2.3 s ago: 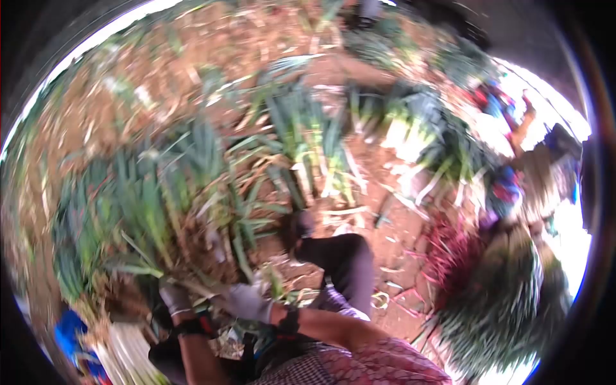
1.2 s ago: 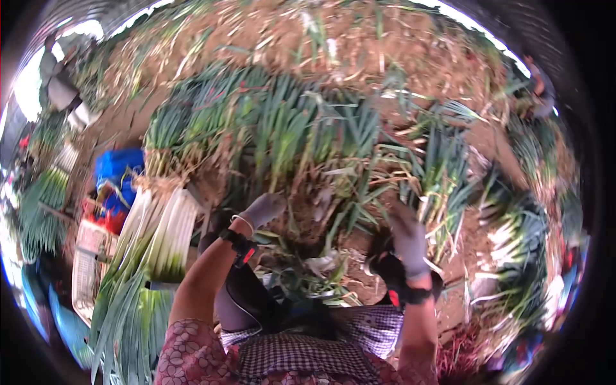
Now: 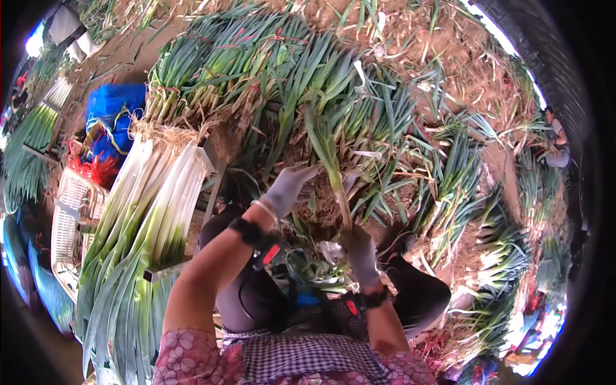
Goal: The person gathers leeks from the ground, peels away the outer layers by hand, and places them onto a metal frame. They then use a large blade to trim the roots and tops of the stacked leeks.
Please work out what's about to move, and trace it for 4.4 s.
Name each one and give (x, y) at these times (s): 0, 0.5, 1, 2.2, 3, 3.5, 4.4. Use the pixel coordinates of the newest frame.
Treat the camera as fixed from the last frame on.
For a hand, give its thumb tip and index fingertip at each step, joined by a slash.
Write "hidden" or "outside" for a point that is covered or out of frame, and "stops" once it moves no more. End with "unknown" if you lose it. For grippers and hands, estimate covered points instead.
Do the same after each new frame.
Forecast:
leek with long white stalk: (329, 159) (285, 130) (277, 138) (265, 128) (268, 138) (245, 136) (262, 142)
left hand: (313, 164)/(318, 167) (294, 135)/(301, 134) (287, 132)/(291, 130) (264, 129)/(263, 123) (278, 144)/(289, 129) (256, 140)/(277, 127) (282, 140)/(286, 147)
right hand: (344, 231)/(342, 235) (296, 175)/(292, 177) (315, 213)/(320, 197) (328, 241)/(334, 236) (299, 183)/(298, 184) (311, 252)/(320, 250) (320, 251)/(321, 254)

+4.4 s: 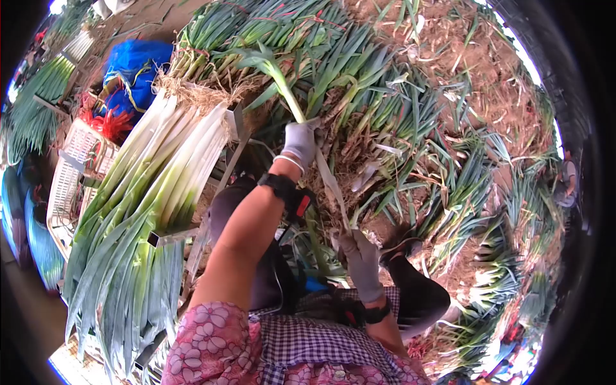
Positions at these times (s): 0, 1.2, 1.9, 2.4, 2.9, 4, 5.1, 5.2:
leek with long white stalk: (298, 116) (300, 113) (276, 82) (284, 87) (316, 117) (290, 103) (305, 97) (307, 100)
leek with withered outer leaf: hidden hidden hidden (374, 101) (395, 144) (342, 135) (327, 106) (328, 109)
left hand: (319, 117)/(321, 125) (320, 110)/(319, 117) (297, 92)/(293, 89) (307, 95)/(307, 99) (333, 121)/(332, 119) (312, 108)/(312, 109) (333, 114)/(330, 117) (334, 119)/(330, 120)
right hand: (344, 235)/(342, 239) (333, 192)/(341, 176) (345, 158)/(349, 153) (358, 136)/(361, 135) (390, 233)/(377, 224) (354, 179)/(349, 173) (322, 142)/(328, 135) (323, 150)/(331, 141)

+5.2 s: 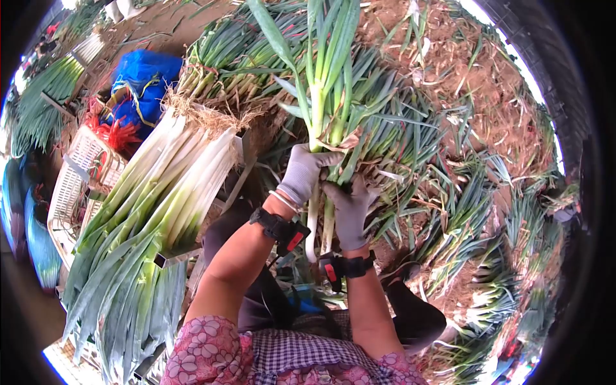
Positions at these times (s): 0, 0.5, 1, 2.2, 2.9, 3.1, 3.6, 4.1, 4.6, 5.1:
leek with long white stalk: (316, 135) (303, 132) (326, 137) (296, 121) (312, 144) (314, 140) (323, 133) (460, 253) (505, 312) (459, 324)
leek with withered outer leaf: (335, 142) (323, 142) (339, 141) (313, 129) (319, 150) (321, 149) (337, 133) (461, 226) (516, 275) (425, 238)
left hand: (341, 155)/(337, 155) (330, 141)/(329, 144) (348, 152)/(344, 149) (321, 126)/(313, 123) (325, 155)/(319, 159) (331, 146)/(327, 151) (350, 133)/(352, 134) (366, 219)/(364, 221) (303, 217)/(300, 212) (431, 252)/(436, 244)
right hand: (329, 185)/(337, 176) (356, 238)/(372, 217) (350, 191)/(357, 180) (322, 258)/(334, 245) (360, 314)/(355, 304) (370, 274)/(385, 253) (380, 266)/(386, 250) (560, 224)/(550, 200) unknown

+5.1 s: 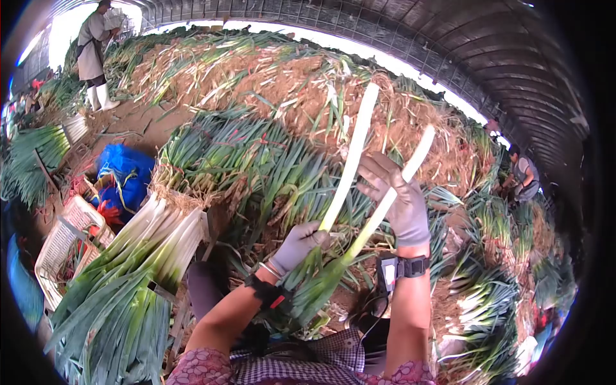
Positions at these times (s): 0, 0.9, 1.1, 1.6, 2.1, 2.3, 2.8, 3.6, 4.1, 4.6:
leek with long white stalk: (350, 254) (121, 156) (107, 235) (114, 249) (94, 269) (94, 269) (94, 269) (94, 269) (94, 269) hidden
leek with withered outer leaf: (323, 231) (123, 137) (107, 226) (111, 243) (92, 264) (92, 264) (92, 264) (92, 264) (92, 264) hidden
torn green leaf piece: hidden hidden hidden hidden hidden hidden hidden (113, 312) (113, 304) (211, 225)
left hand: (326, 234)/(333, 233) (99, 179)/(91, 145) (98, 247)/(94, 237) (142, 269)/(128, 250) (107, 282)/(97, 276) (71, 348)/(74, 349) (106, 338)/(99, 330) (115, 322)/(109, 323) (101, 304)/(106, 308) (201, 205)/(208, 197)
right hand: (399, 167)/(376, 155) (318, 76)/(273, 67) (238, 176)/(229, 176) (184, 226)/(181, 220) (161, 242)/(157, 231) (161, 242)/(156, 231) (160, 240)/(155, 229) (120, 310)/(109, 301) (121, 306)/(114, 298) (216, 231)/(207, 237)

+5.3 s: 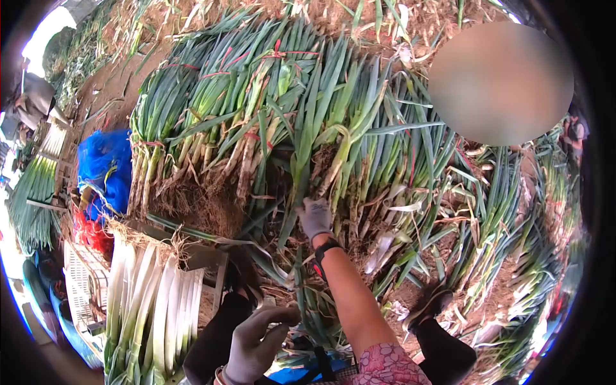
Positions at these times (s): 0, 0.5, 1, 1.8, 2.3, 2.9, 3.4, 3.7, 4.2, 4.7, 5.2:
thick leek with broad leaves: (339, 159) (365, 217) (339, 292) (295, 303) (308, 311) (279, 282) (297, 302) (271, 278) (252, 281) (263, 273) (241, 214)
left hand: (287, 329)/(293, 314) (324, 342)/(332, 337) (327, 313)/(342, 295) (250, 328)/(277, 315) (291, 325)/(308, 303) (256, 311)/(273, 296) (257, 347)/(281, 320) (260, 316)/(254, 293) (232, 313)/(222, 295) (295, 301)/(290, 307) (266, 238)/(265, 241)
right hand: (301, 208)/(308, 199) (347, 301)/(341, 297) outside/(377, 377) (347, 327)/(354, 317) (310, 355)/(314, 340) (316, 351)/(325, 343) (299, 361)/(314, 336) (291, 351)/(302, 348) (330, 362)/(343, 342) (322, 372)/(320, 361) outside/(367, 377)

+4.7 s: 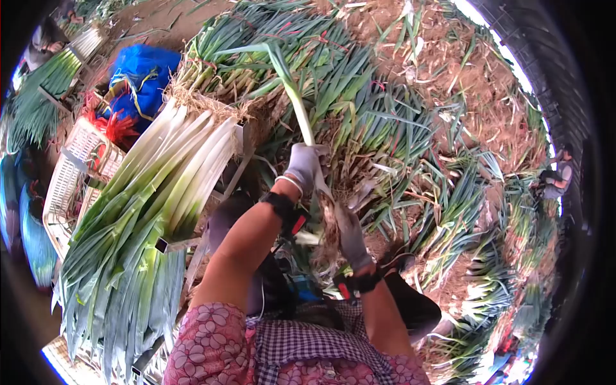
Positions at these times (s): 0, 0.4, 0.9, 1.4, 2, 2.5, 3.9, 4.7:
thick leek with broad leaves: (307, 135) (288, 113) (311, 139) (320, 127) (429, 116) (75, 228) (110, 199) hidden
left hand: (330, 148)/(326, 152) (306, 126)/(302, 130) (326, 168)/(319, 172) (360, 158)/(358, 171) (420, 126)/(419, 72) (85, 222)/(81, 214) (122, 191)/(119, 186) (346, 189)/(351, 175)
right hand: (343, 206)/(333, 214) (353, 266)/(365, 249) (339, 217)/(341, 203) (344, 207)/(342, 200) (534, 212)/(517, 160) (328, 198)/(319, 192) (276, 210)/(272, 203) (335, 183)/(336, 182)

